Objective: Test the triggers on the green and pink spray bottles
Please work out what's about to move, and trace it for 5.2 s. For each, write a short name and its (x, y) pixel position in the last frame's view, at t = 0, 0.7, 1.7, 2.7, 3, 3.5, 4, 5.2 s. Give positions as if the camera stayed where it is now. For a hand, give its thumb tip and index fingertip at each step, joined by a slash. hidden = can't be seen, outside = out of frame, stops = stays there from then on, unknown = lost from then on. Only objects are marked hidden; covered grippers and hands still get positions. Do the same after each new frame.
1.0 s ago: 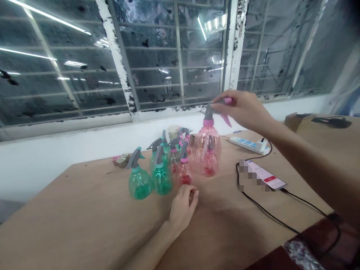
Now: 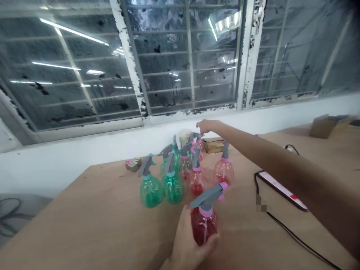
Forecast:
pink spray bottle with grey head: (205, 219) (202, 219) (204, 219) (198, 211) (199, 210) (194, 207) (194, 216) (178, 222)
pink spray bottle with grey head: (199, 147) (206, 152) (211, 148) (224, 177) (220, 177) stops
left hand: (212, 233)/(199, 205) (212, 232)/(201, 205) (211, 236)/(198, 205) (205, 223)/(193, 198) (206, 223)/(194, 199) (193, 211)/(189, 193) (188, 210)/(183, 193) (184, 196)/(187, 187)
right hand: (194, 125)/(194, 123) (201, 139)/(206, 137) (206, 130)/(204, 126) (221, 156)/(219, 149) (217, 157)/(218, 152) (224, 162)/(232, 146) (194, 232)/(200, 184) (196, 235)/(191, 209)

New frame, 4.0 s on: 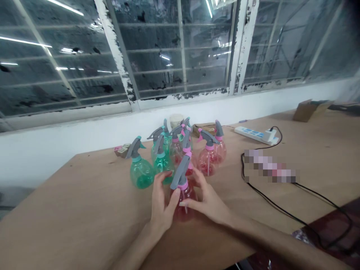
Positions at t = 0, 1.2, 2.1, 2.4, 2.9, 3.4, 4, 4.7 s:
pink spray bottle with grey head: (183, 194) (168, 198) (170, 191) (170, 192) (170, 192) (168, 195) (169, 192) (169, 192)
left hand: (177, 188)/(172, 173) (173, 175)/(176, 167) (178, 172)/(183, 169) (178, 172)/(183, 170) (177, 172)/(180, 171) (178, 174)/(174, 180) (177, 170)/(180, 169) (178, 172)/(181, 170)
right hand: (182, 205)/(189, 164) (185, 209)/(181, 188) (184, 188)/(193, 199) stops

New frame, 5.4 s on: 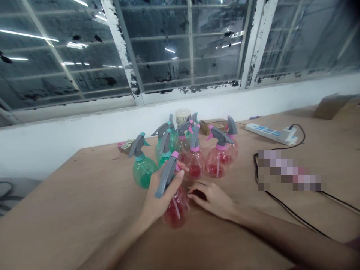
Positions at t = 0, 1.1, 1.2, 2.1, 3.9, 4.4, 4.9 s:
pink spray bottle with grey head: (174, 197) (175, 197) (175, 198) (175, 197) hidden (115, 166) hidden

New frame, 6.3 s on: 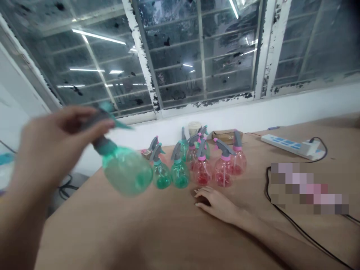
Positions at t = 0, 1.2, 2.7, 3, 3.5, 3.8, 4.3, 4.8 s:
green spray bottle with grey head: (121, 161) (169, 201) (173, 202) (173, 202) (173, 202) (175, 202) stops
left hand: (118, 139)/(107, 132) (173, 182)/(168, 176) (183, 185)/(185, 180) (183, 181)/(182, 183) (187, 186)/(189, 173) (186, 183)/(189, 175) (187, 184)/(189, 178) (186, 184)/(190, 184)

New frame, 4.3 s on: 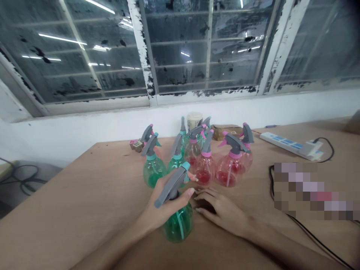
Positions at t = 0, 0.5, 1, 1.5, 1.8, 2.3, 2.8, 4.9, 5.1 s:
left hand: (194, 189)/(195, 179) (193, 189)/(197, 187) (194, 190)/(201, 174) (194, 190)/(198, 179) (195, 191)/(199, 181) (192, 189)/(197, 182) (191, 188)/(193, 173) (190, 188)/(192, 177) (190, 188)/(192, 178)

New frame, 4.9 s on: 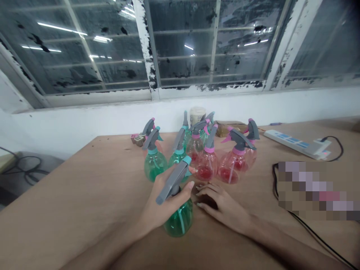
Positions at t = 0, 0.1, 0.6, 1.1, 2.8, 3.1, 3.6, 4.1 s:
pink spray bottle with grey head: (232, 163) (232, 163) (232, 163) (232, 163) (232, 163) (233, 162) (249, 188) (237, 192)
green spray bottle with grey head: (177, 206) (177, 206) (176, 209) (162, 203) (135, 160) stops
left hand: (192, 183)/(194, 172) (192, 183)/(194, 173) (191, 181)/(193, 178) (170, 177)/(168, 163) (135, 174)/(124, 161) (120, 179)/(113, 168) (143, 190)/(139, 181) (161, 197)/(160, 190)
right hand: (201, 205)/(198, 200) (201, 205)/(197, 199) (201, 205)/(198, 199) (201, 205)/(198, 199) (242, 159)/(251, 154) (232, 154)/(238, 144) (246, 173)/(247, 158) (226, 168)/(222, 156)

